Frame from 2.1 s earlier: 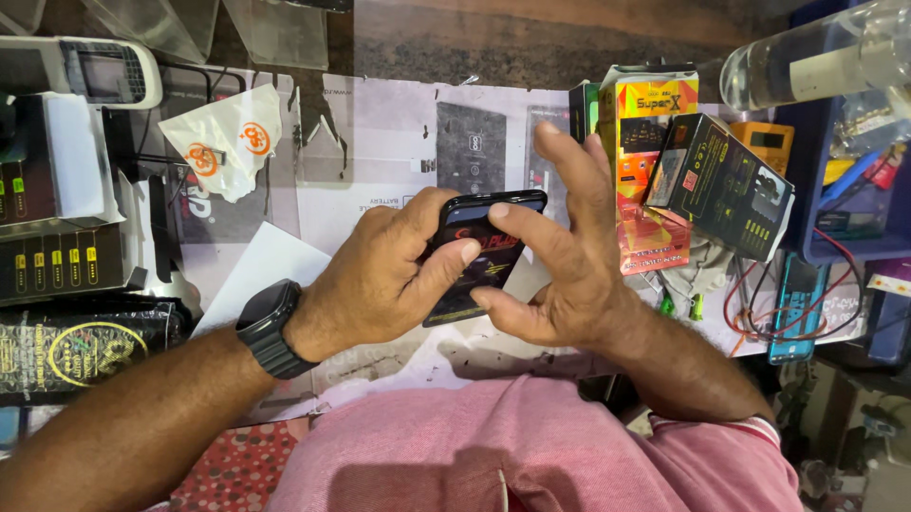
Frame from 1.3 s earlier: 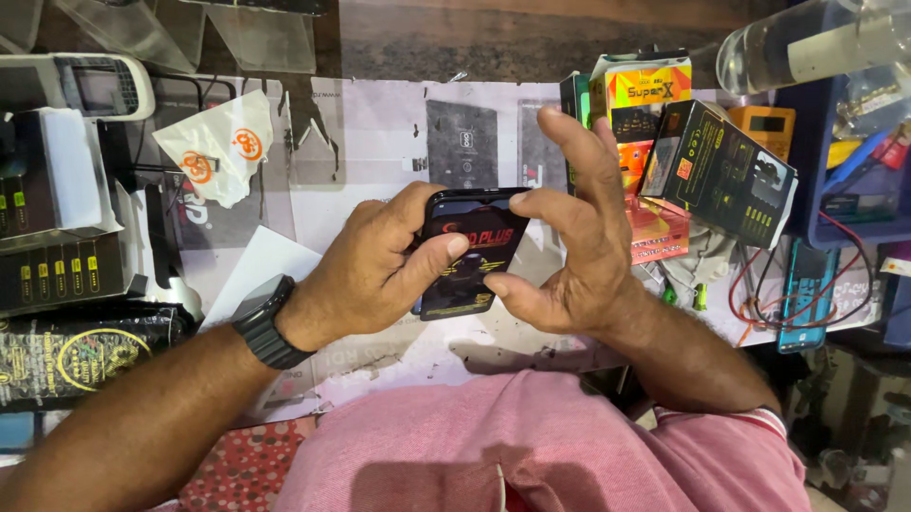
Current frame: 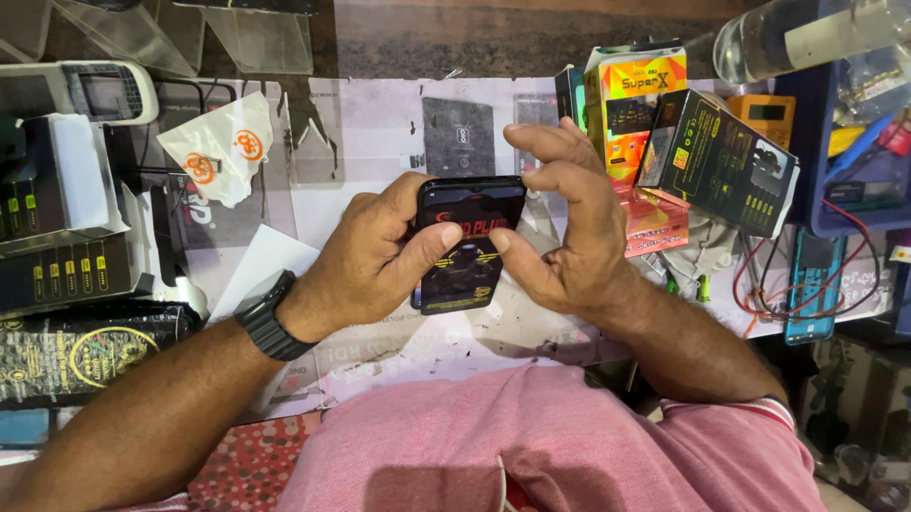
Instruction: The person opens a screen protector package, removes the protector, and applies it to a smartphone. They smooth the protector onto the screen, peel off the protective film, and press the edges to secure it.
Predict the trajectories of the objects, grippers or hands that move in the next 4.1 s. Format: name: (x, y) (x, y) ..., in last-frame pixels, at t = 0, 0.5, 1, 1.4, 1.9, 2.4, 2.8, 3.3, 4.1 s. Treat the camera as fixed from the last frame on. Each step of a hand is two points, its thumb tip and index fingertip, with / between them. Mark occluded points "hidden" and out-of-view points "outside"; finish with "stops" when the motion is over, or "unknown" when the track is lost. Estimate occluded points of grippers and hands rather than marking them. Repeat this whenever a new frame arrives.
left hand: (455, 230)/(458, 202) (452, 220)/(451, 200) (445, 216)/(451, 201) (445, 217)/(447, 206) (443, 215)/(447, 204) (443, 215)/(444, 207) (443, 215)/(444, 206) (443, 218)/(442, 208) (443, 233)/(445, 217)
right hand: (497, 227)/(536, 173) (496, 220)/(508, 167) (495, 224)/(498, 186) (495, 223)/(496, 191) (494, 222)/(496, 191) (493, 221)/(495, 192) (492, 220)/(493, 193) (495, 220)/(496, 192) (493, 236)/(502, 203)

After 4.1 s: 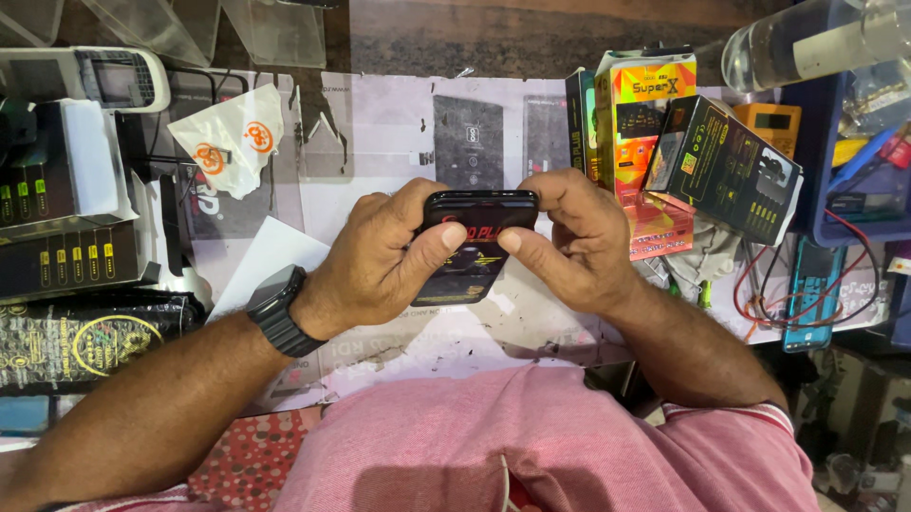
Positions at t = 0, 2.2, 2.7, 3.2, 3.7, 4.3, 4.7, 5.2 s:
black smartphone: (467, 247) (430, 188) (443, 175) (447, 173) (446, 177) (446, 179) (441, 204) (457, 208)
screen protector with printed ESD Plus film: (467, 252) (430, 188) (443, 175) (447, 173) (446, 177) (446, 179) (441, 204) (457, 210)
left hand: (461, 231)/(463, 216) (360, 110)/(381, 121) (371, 121)/(387, 135) (375, 121)/(388, 133) (370, 122)/(386, 131) (363, 121)/(381, 127) (393, 182)/(406, 160) (422, 196)/(416, 192)
right hand: (508, 237)/(519, 204) (510, 271)/(475, 172) (506, 268)/(483, 179) (510, 262)/(488, 167) (508, 264)/(485, 172) (505, 266)/(486, 177) (493, 269)/(470, 232) (496, 269)/(476, 241)

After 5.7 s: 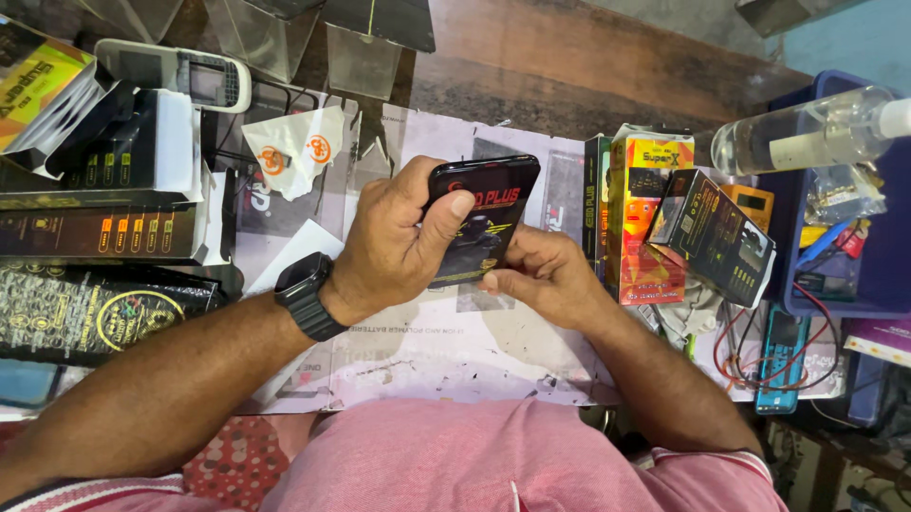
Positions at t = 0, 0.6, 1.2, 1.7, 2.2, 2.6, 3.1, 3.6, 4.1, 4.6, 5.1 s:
black smartphone: (475, 220) (479, 239) (484, 252) (484, 263) (483, 260) (487, 241) (482, 235) (480, 246) (472, 262) (486, 259) (469, 273)
screen protector with printed ESD Plus film: (475, 223) (479, 241) (483, 254) (483, 265) (487, 257) (487, 239) (476, 237) (478, 248) (481, 263) (486, 259) (476, 271)
left hand: (467, 197)/(458, 186) (478, 207)/(466, 205) (478, 212)/(480, 201) (484, 215)/(481, 217) (460, 180)/(466, 203) (438, 163)/(455, 180) (437, 164)/(447, 174) (444, 161)/(460, 179) (448, 172)/(473, 181) (454, 201)/(449, 180) (417, 213)/(435, 201)
right hand: (490, 283)/(479, 256) (515, 252)/(512, 225) (522, 241)/(519, 234) (521, 255)/(520, 247) (518, 343)/(550, 246) (496, 336)/(536, 267) (499, 337)/(544, 274) (524, 319)/(514, 307) (539, 344)/(527, 323) (540, 340)/(533, 321) (537, 345)/(530, 330)

